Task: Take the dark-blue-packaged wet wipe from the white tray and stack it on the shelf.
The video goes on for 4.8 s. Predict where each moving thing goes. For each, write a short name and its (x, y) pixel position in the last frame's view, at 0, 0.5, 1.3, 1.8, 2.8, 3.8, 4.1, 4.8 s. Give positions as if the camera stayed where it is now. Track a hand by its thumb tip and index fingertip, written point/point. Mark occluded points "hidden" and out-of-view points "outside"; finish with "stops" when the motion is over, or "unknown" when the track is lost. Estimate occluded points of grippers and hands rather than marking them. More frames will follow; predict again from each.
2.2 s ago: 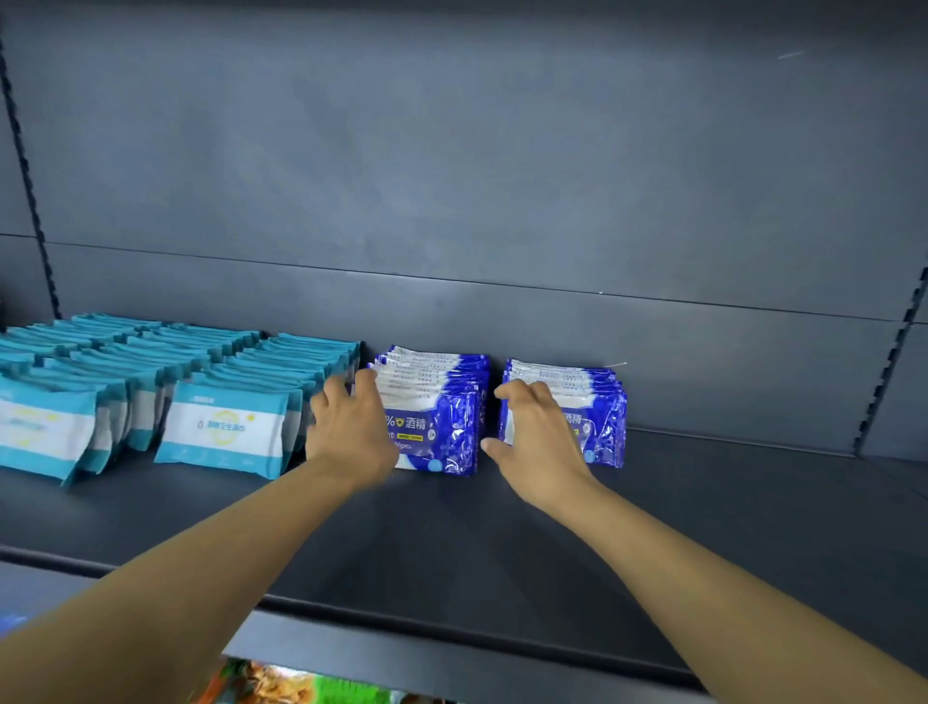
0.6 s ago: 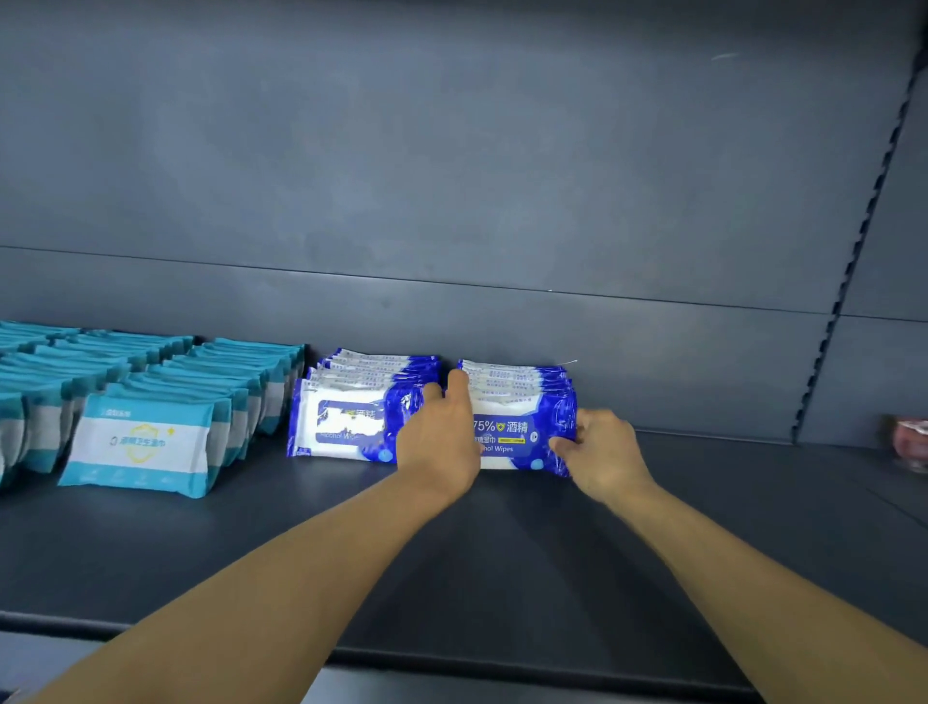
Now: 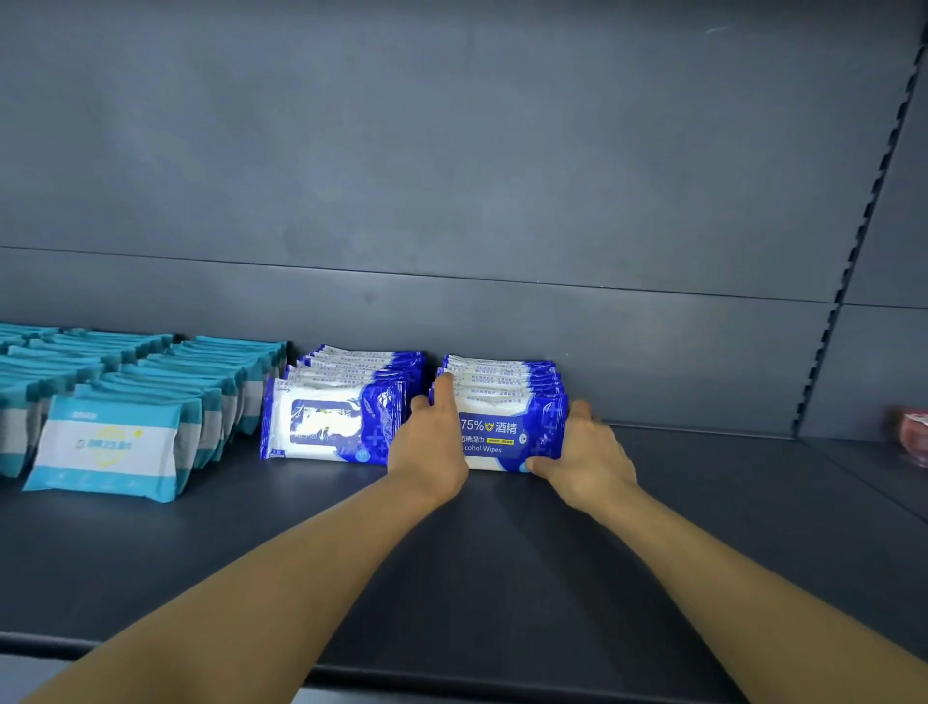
left hand: (453, 451)/(446, 371) (429, 450)/(435, 375) (328, 437)/(304, 357) (335, 447)/(297, 351) (318, 457)/(320, 348) (333, 453)/(349, 352) (332, 452)/(354, 354) (328, 447)/(357, 353)
right hand: (526, 460)/(562, 417) (522, 440)/(551, 376) (427, 420)/(449, 346) (380, 426)/(414, 351) (387, 430)/(403, 354) (427, 354)/(411, 353) (439, 359)/(422, 369) (442, 348)/(421, 360)

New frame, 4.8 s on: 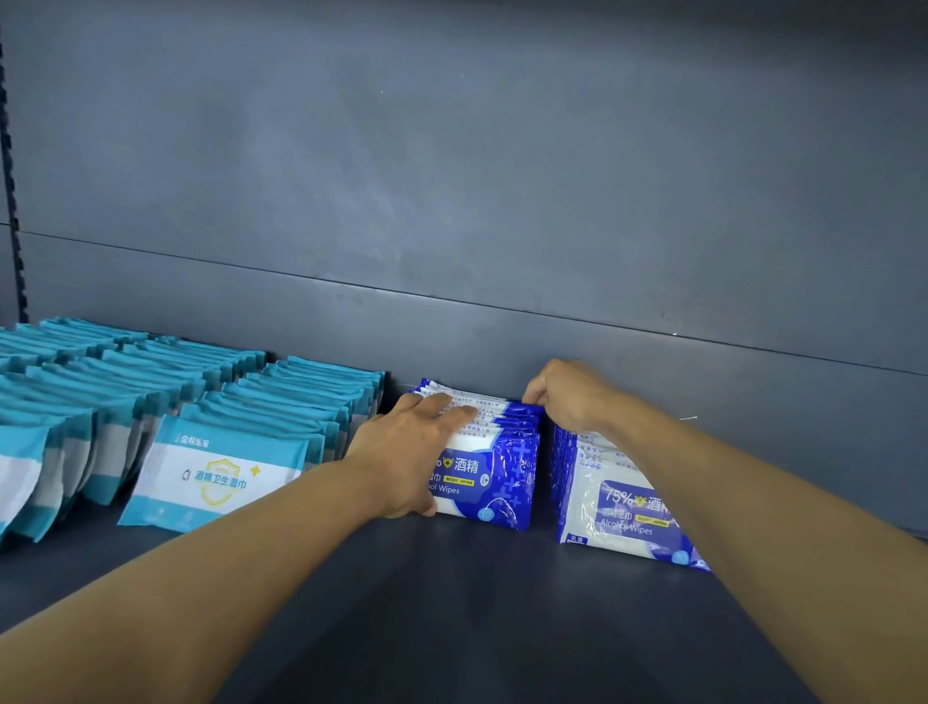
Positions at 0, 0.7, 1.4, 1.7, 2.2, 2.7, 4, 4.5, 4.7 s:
left hand: (440, 500)/(477, 394) (414, 346)/(431, 345) (429, 357)/(434, 365) (416, 363)/(415, 364) (435, 345)/(441, 331) (455, 497)/(483, 405) (412, 490)/(411, 395) (499, 491)/(498, 384) (570, 516)/(580, 412)
right hand: (560, 396)/(529, 405) (560, 384)/(538, 388) (540, 389)/(525, 398) unknown

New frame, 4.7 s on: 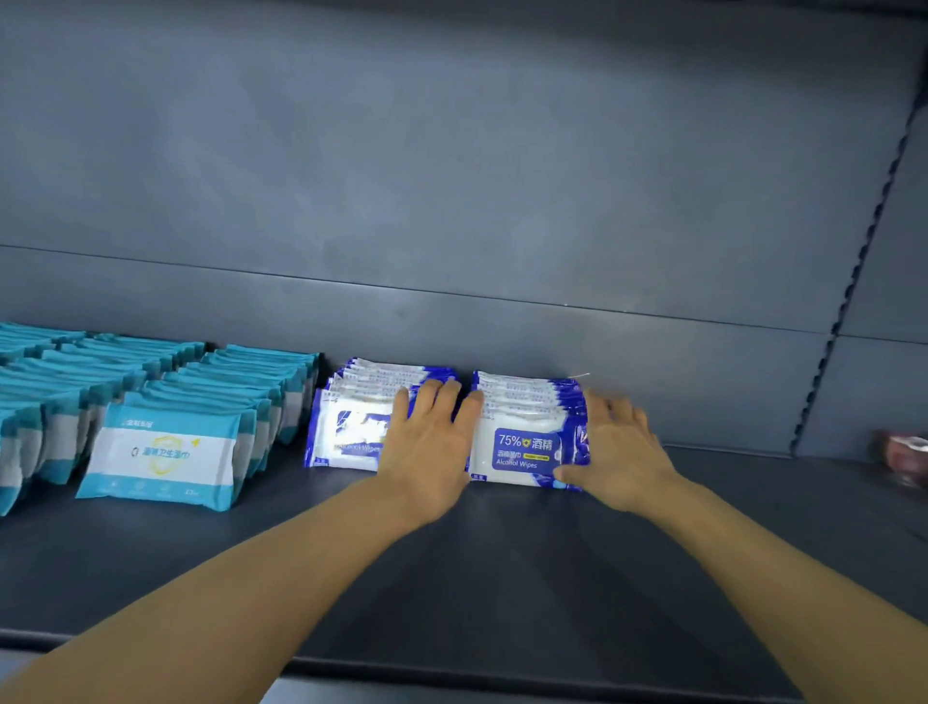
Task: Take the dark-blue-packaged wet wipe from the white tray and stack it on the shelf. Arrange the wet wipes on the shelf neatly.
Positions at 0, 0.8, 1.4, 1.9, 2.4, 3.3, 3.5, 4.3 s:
left hand: (471, 460)/(476, 375) (485, 460)/(488, 378) (214, 564)/(228, 490) outside outside outside outside outside
right hand: (550, 469)/(578, 388) (588, 455)/(607, 393) (386, 614)/(437, 523) outside/(205, 592) (116, 624)/(197, 513) outside/(12, 389) outside/(6, 412) outside

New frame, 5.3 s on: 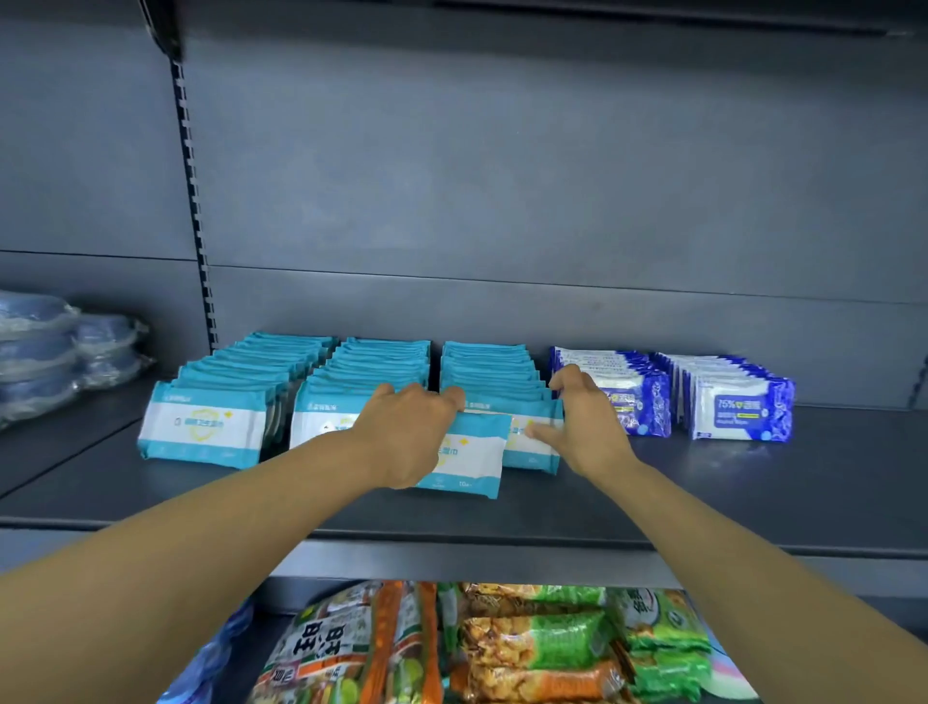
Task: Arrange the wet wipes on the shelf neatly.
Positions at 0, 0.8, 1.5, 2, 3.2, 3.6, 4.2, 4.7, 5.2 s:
teal and white wet wipe pack: (447, 451) (491, 441) (491, 430) (493, 431) (494, 438) stops
left hand: (422, 424)/(454, 397) (487, 455)/(495, 382) (475, 452)/(466, 365) (468, 450)/(467, 364) (483, 458)/(475, 363) (478, 467)/(482, 370) (479, 465)/(480, 374) (476, 465)/(479, 374) (488, 460)/(477, 362)
right hand: (527, 426)/(551, 390) (529, 470)/(549, 393) (526, 450)/(537, 398) (541, 436)/(545, 412) (562, 347)/(542, 347) (542, 358)/(532, 350) (539, 366)/(531, 362) (526, 362)/(524, 364) (554, 332)/(535, 336)

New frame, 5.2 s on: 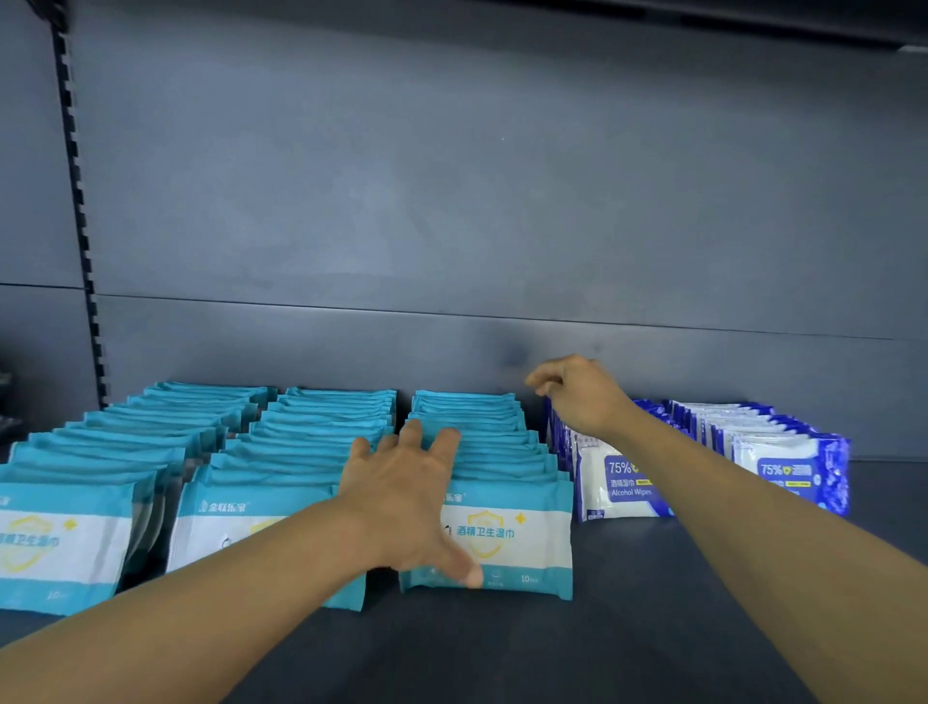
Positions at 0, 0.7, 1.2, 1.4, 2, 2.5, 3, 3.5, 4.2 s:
left hand: (480, 576)/(459, 425) (424, 429)/(421, 408) (417, 434)/(424, 442) (427, 431)/(427, 422) (424, 425)/(441, 412) (444, 427)/(459, 418) (487, 429)/(489, 419) (493, 425)/(491, 407) (443, 543)/(457, 425)
right hand: (555, 381)/(530, 385) (542, 439)/(528, 424) (537, 430)/(521, 414) (502, 495)/(508, 409) (482, 564)/(488, 431) (495, 551)/(497, 436) (492, 547)/(500, 441) (493, 555)/(516, 437) (517, 545)/(511, 430)

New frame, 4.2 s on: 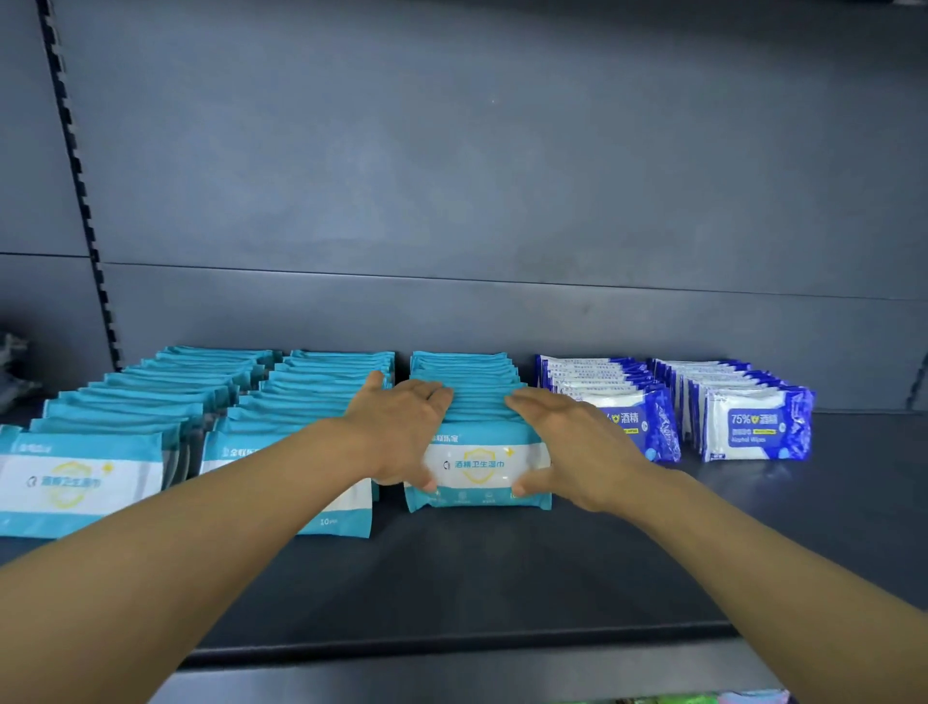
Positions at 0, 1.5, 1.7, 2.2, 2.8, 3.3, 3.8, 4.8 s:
left hand: (440, 484)/(452, 381) (237, 520)/(251, 389) (245, 501)/(256, 390) (262, 487)/(272, 378) (297, 496)/(294, 367) (297, 494)/(294, 398) (291, 508)/(326, 371) (308, 376)/(301, 373)
right hand: (505, 483)/(501, 384) (324, 504)/(343, 385) (337, 523)/(363, 416) (325, 494)/(343, 381) (343, 383)/(360, 352) (342, 377)/(308, 379) (406, 370)/(367, 373) (353, 373)/(375, 405)

